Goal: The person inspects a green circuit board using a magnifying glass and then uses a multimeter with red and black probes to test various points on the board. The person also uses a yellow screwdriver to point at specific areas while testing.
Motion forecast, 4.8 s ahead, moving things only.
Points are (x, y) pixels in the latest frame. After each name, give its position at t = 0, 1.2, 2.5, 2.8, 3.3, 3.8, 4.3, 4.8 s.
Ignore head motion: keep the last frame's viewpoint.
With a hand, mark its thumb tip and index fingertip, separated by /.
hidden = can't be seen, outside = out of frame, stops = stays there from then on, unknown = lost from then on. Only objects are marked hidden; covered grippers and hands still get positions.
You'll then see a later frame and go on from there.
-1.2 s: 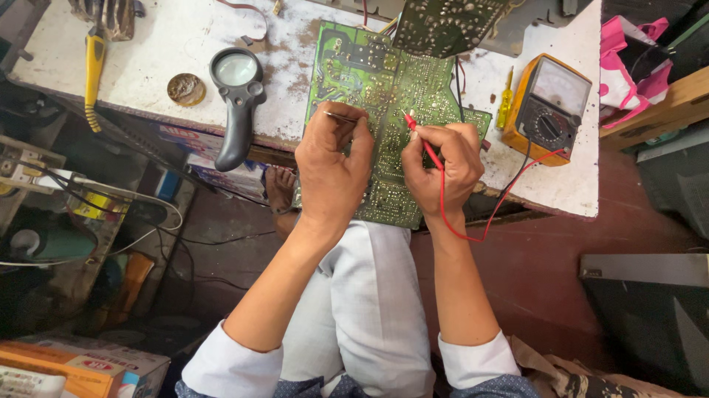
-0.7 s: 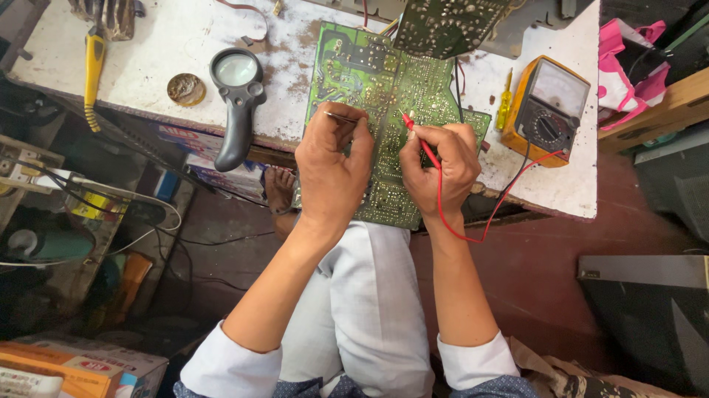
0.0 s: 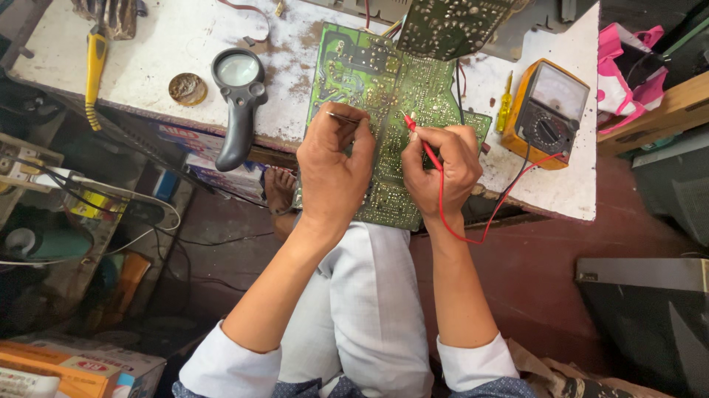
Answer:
metal tweezers: (348, 119) (348, 120) (322, 216) (366, 296) (380, 319) stops
left hand: (365, 123)/(361, 115) (366, 121)/(362, 116) (345, 218)/(340, 208) (372, 298)/(375, 293) (385, 322)/(389, 316) stops

